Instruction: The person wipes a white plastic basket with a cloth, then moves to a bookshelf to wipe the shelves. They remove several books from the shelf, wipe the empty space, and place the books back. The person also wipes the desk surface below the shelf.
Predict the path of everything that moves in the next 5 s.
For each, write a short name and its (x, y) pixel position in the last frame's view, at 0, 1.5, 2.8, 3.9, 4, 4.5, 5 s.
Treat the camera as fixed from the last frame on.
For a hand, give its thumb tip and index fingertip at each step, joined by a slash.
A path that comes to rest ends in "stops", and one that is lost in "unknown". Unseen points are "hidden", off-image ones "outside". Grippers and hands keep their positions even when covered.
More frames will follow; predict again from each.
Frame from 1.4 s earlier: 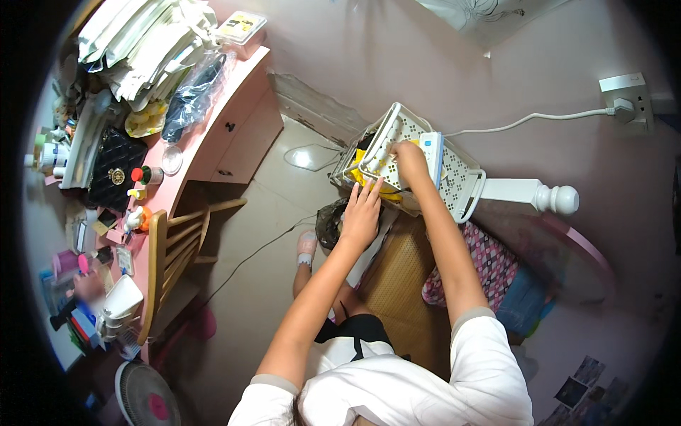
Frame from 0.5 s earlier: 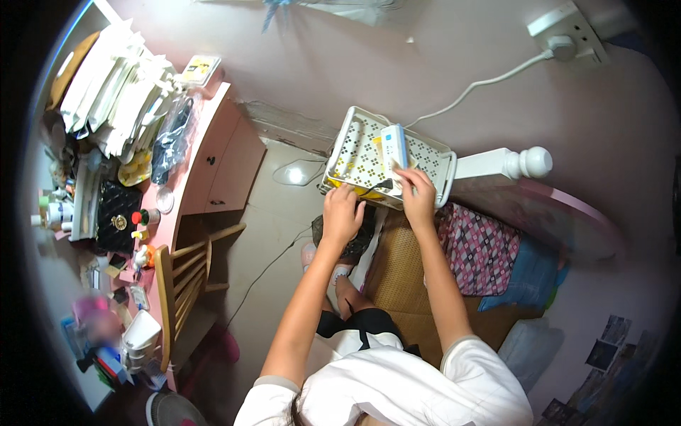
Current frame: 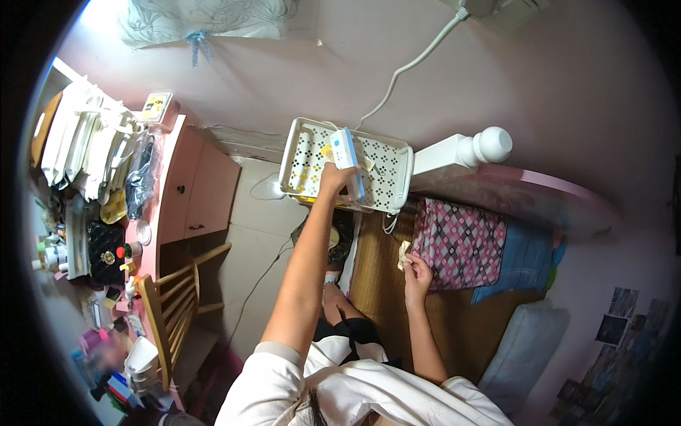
crumpled white wiping cloth: (403, 255) (390, 156) (367, 154) (359, 165) (343, 150) (377, 151) (407, 153)
white and blue power strip: (346, 161) (315, 159) stops
left hand: (358, 167)/(351, 167) (384, 201)/(381, 178) (364, 209)/(348, 190) (368, 201)/(343, 182) (365, 203)/(341, 184) (366, 203)/(341, 187) (366, 219)/(363, 196)
right hand: (405, 262)/(405, 255) (398, 163)/(393, 154) (374, 161)/(365, 155) (370, 173)/(363, 164) (352, 160)/(345, 149) (392, 165)/(395, 162) (394, 167)/(397, 163)

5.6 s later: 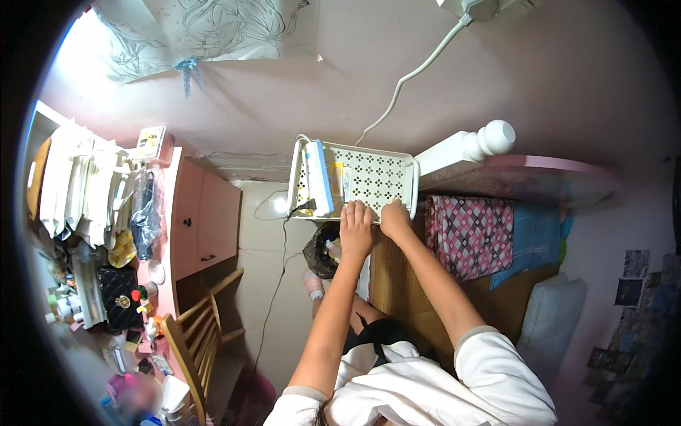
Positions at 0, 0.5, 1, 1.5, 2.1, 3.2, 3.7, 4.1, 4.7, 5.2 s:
crumpled white wiping cloth: hidden hidden (387, 181) (355, 186) (359, 197) hidden (411, 160) (385, 194) (372, 196) (373, 207)
left hand: (371, 225)/(367, 205) (370, 222)/(368, 204) (370, 228)/(369, 205) (362, 238)/(365, 210) (361, 237)/(365, 211) (362, 234)/(367, 208) (360, 234)/(366, 208) (363, 236)/(367, 209) (357, 237)/(353, 221) (356, 240)/(350, 235)
right hand: (388, 221)/(391, 213) (393, 184)/(397, 182) (393, 191)/(386, 174) (369, 191)/(358, 190) (366, 196)/(364, 192) (394, 180)/(396, 177) (396, 176)/(399, 173) (389, 194)/(380, 189) (382, 192)/(373, 189) (382, 210)/(372, 209)

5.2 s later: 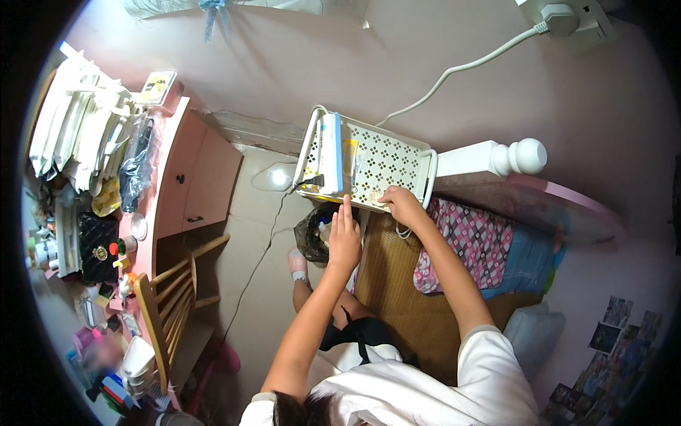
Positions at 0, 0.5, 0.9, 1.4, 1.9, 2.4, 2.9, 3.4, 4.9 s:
crumpled white wiping cloth: (379, 198) (362, 162) (384, 141) (355, 139) (400, 155) (381, 205) (400, 191) (373, 199) (373, 202)
small clear and yellow packet: (351, 153) (358, 156) (376, 170) stops
small clear and yellow packet: hidden (371, 155) (389, 171) stops
right hand: (388, 203)/(378, 200) (367, 177)/(356, 165) (396, 155)/(383, 135) (359, 148)/(355, 138) (403, 160)/(396, 152) (392, 213)/(381, 211) (406, 195)/(401, 189) (376, 204)/(376, 201) (376, 202)/(375, 202)

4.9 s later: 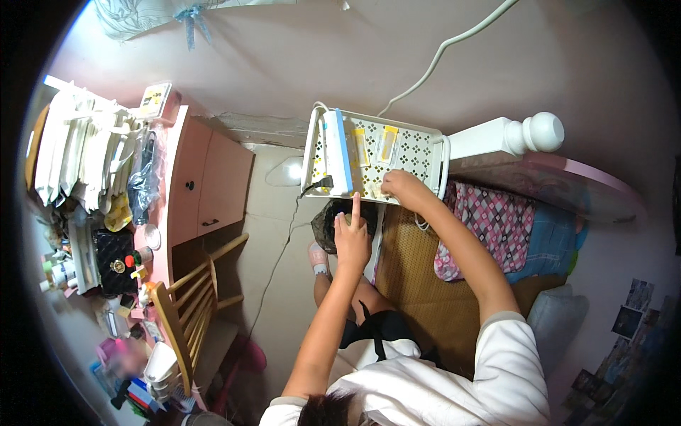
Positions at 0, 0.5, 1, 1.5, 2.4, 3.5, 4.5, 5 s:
crumpled white wiping cloth: (385, 192) (402, 189) (434, 219) (419, 240) (420, 155) (407, 165) (417, 171) (426, 177)
left hand: (362, 230)/(358, 225) (368, 234)/(366, 223) (315, 245)/(315, 238) (305, 285)/(304, 280) (356, 263)/(358, 244) (388, 215)/(400, 189) (384, 217)/(398, 193) (399, 216)/(396, 192)
right hand: (388, 191)/(387, 191) (410, 190)/(402, 190) (436, 232)/(438, 217) (420, 256)/(420, 240) (427, 163)/(425, 158) (411, 168)/(409, 163) (422, 171)/(423, 167) (435, 187)/(429, 169)

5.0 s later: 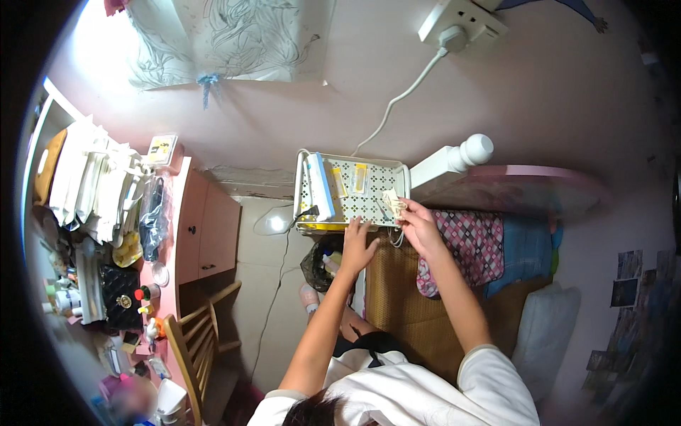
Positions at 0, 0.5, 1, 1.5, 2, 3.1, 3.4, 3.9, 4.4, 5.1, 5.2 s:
crumpled white wiping cloth: (393, 203) (382, 247) (379, 255) (376, 277) (391, 259) hidden hidden (399, 201) hidden hidden hidden
left hand: (376, 241)/(372, 221) (376, 259)/(378, 242) (371, 266)/(374, 257) (360, 277)/(372, 270) (347, 282)/(351, 266) (363, 247)/(367, 224) stops
right hand: (400, 210)/(394, 197) (391, 256)/(386, 244) (381, 265)/(376, 260) (392, 264)/(375, 273) (392, 262)/(389, 254) (396, 174)/(396, 173) (398, 167)/(399, 168) (403, 198)/(403, 199) (398, 180)/(399, 180) (401, 172)/(396, 167) (399, 174)/(398, 171)

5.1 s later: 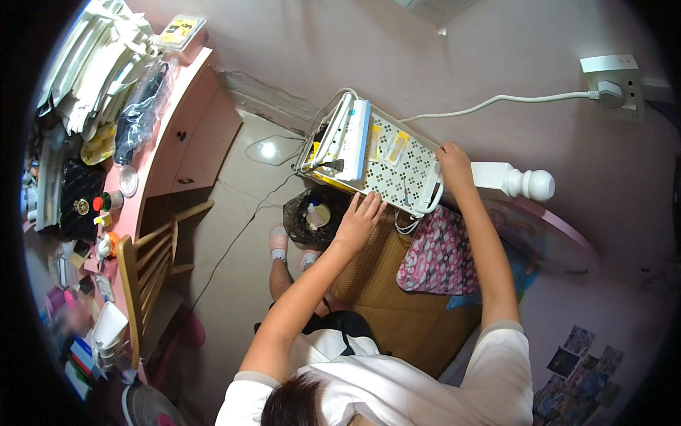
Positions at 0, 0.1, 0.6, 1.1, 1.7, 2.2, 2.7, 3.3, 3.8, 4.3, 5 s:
crumpled white wiping cloth: hidden hidden (421, 192) (422, 190) (423, 188) (398, 264) (357, 266) hidden hidden hidden hidden
white rectangular box: hidden hidden hidden hidden hidden hidden hidden hidden hidden (376, 195) (284, 366)
left hand: (370, 223)/(383, 200) (370, 223)/(384, 200) (366, 226)/(380, 203) (358, 224)/(377, 199) (358, 228)/(376, 205) (348, 225)/(361, 200) (247, 289)/(241, 276) (224, 297)/(215, 286) (259, 357)/(250, 352) (276, 355)/(270, 349) (270, 376)/(268, 328)
right hand: (442, 160)/(439, 153) (436, 160)/(435, 156) (425, 191)/(422, 189) (413, 199)/(412, 194) (427, 189)/(424, 189) (403, 265)/(404, 260) (357, 265)/(358, 258) (343, 243)/(353, 226) (371, 173)/(383, 169) (369, 208)/(377, 196) (290, 394)/(305, 406)

